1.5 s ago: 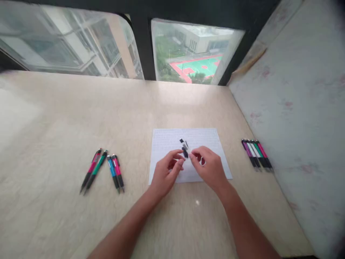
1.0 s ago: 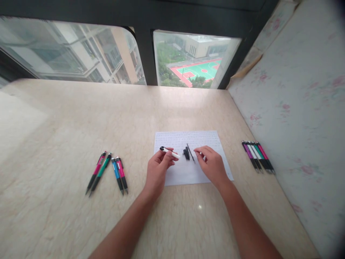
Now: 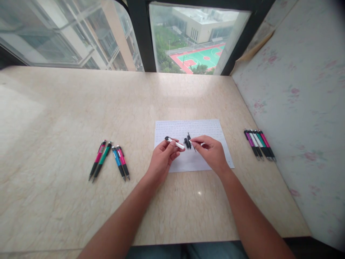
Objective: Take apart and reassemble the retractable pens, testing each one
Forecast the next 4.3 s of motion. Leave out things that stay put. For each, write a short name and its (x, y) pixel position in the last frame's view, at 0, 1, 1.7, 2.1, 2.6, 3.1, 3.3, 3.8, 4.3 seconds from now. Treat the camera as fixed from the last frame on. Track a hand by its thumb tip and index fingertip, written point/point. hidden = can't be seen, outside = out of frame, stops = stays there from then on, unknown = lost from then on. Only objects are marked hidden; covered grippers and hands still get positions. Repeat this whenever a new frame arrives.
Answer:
white retractable pen: (175, 143) (176, 143) (169, 139) (167, 140) (164, 138) (171, 140) (170, 141) (168, 139) (167, 139)
thin ink refill: (191, 141) (191, 141) (193, 141) (191, 132) (186, 140) (185, 144) (184, 143) (180, 142) (179, 142)
left hand: (176, 141)/(178, 142) (178, 144)/(178, 143) (168, 139)/(169, 140) (166, 138)/(168, 139) (164, 137)/(166, 138) (174, 141)/(173, 140) (172, 140)/(173, 139) (168, 139)/(169, 139) (168, 138)/(169, 139)
right hand: (194, 143)/(191, 143) (188, 147)/(186, 149) (199, 146)/(199, 149) (198, 141)/(198, 138) (199, 144)/(198, 144) (193, 146)/(192, 149) (198, 142)/(191, 143) (194, 146)/(190, 139) (197, 143)/(196, 143)

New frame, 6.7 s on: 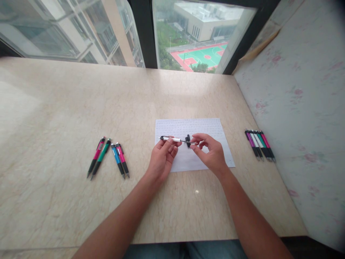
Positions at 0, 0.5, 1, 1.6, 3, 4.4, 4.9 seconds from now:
white retractable pen: (170, 139) (169, 138) (168, 138) (161, 135) (166, 137) stops
thin ink refill: (184, 142) (182, 140) (182, 140) (177, 136) (181, 139) stops
left hand: (173, 139)/(173, 138) (170, 137)/(171, 137) (169, 137)/(170, 137) (164, 134)/(163, 135) (169, 136)/(168, 137) stops
right hand: (193, 145)/(193, 138) (193, 150)/(188, 135) (194, 144)/(196, 140) (202, 138)/(200, 137) (194, 153)/(195, 152) (199, 142)/(197, 144) (200, 139)/(196, 139)

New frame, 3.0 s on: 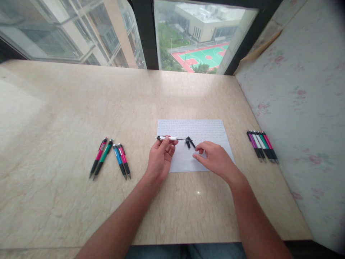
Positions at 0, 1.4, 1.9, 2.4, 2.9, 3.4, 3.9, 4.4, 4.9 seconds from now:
white retractable pen: (167, 138) (169, 139) (169, 138) (172, 140) (173, 141) (173, 141) (174, 141) (170, 139) (165, 137)
black pen front tube: (192, 142) (192, 142) (192, 142) (192, 142) (192, 142) (192, 142) (192, 142) (191, 142) (202, 137)
left hand: (170, 137)/(169, 137) (172, 138)/(172, 138) (172, 138)/(171, 138) (175, 140)/(175, 139) (176, 141)/(177, 141) (177, 141)/(176, 140) (178, 142)/(176, 140) (172, 138)/(172, 138) (167, 136)/(167, 136)
right hand: (195, 153)/(196, 153) (201, 143)/(198, 145) (201, 140)/(198, 139) (198, 141)/(195, 142) (197, 144)/(194, 143) (197, 145)/(193, 143) (198, 143)/(194, 141) (194, 145)/(195, 142) (208, 137)/(207, 136)

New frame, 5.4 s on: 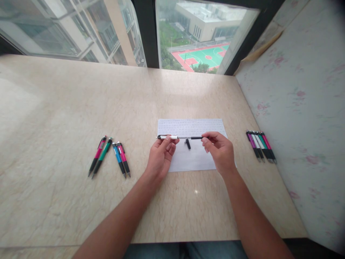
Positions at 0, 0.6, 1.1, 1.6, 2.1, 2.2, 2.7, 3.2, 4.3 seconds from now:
white retractable pen: (168, 137) (174, 139) (176, 140) (178, 141) (176, 140) (177, 141) (178, 141) (171, 137) (169, 136)
black pen front tube: (197, 137) (190, 141) (191, 143) (193, 144) (190, 143) (190, 144) (190, 144) (185, 139) (182, 138)
black rubber grip sleeve: (188, 144) (188, 144) (188, 144) (188, 144) (188, 144) (188, 144) (188, 144) (188, 144) (196, 138)
left hand: (171, 137)/(171, 137) (177, 140)/(176, 138) (180, 141)/(178, 139) (180, 141)/(178, 139) (178, 140)/(176, 138) (180, 140)/(177, 139) (180, 141)/(178, 139) (172, 136)/(171, 136) (169, 135)/(169, 136)
right hand: (203, 140)/(202, 137) (196, 144)/(194, 142) (196, 143)/(195, 146) (199, 141)/(198, 153) (194, 145)/(194, 147) (195, 145)/(194, 149) (194, 144)/(193, 151) (199, 140)/(197, 146) (201, 139)/(202, 137)

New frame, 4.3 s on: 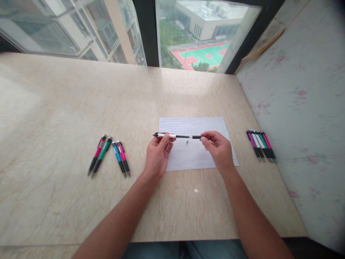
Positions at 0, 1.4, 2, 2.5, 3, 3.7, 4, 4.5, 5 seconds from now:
white retractable pen: (169, 135) (172, 136) (175, 137) (176, 138) (177, 139) (177, 138) (178, 138) (181, 141) (184, 139)
black rubber grip sleeve: (197, 137) (183, 136) (185, 137) (187, 138) (188, 140) (187, 140) (188, 141) (192, 147) (194, 143)
silver pen tip cone: (187, 142) (199, 136) (196, 137) (196, 139) (197, 141) (196, 141) (196, 142) hidden hidden
left hand: (169, 134)/(169, 135) (171, 136)/(171, 135) (174, 137)/(174, 137) (176, 138)/(175, 136) (177, 138)/(177, 136) (176, 138)/(176, 137) (177, 138)/(177, 137) (182, 142)/(181, 137) (183, 143)/(182, 138)
right hand: (202, 139)/(202, 136) (201, 138)/(200, 136) (198, 139)/(198, 137) (197, 140)/(196, 142) (198, 139)/(197, 148) (196, 142)/(196, 144) (197, 141)/(197, 150) (196, 143)/(195, 151) (198, 144)/(197, 146)

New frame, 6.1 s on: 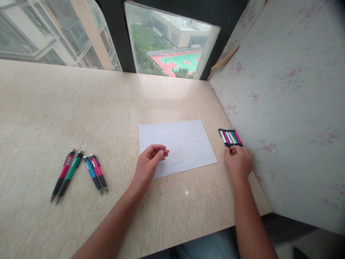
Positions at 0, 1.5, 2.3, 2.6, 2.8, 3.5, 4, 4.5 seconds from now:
pink retractable pen: (99, 172) (99, 172) (99, 172) (101, 173) (105, 168) (161, 140) (164, 145) (165, 151)
left hand: (165, 150)/(165, 149) (165, 152)/(166, 151) (104, 181)/(97, 179) (104, 177)/(99, 179) (106, 173)/(100, 180) (162, 140)/(161, 140) (166, 147)/(164, 145) (168, 150)/(168, 149)
right hand: (229, 149)/(230, 149) (220, 147)/(221, 146) (185, 141)/(184, 144) (185, 141)/(184, 144) (185, 141)/(184, 144) (179, 143)/(174, 146) (178, 143)/(176, 155) (181, 142)/(185, 156)

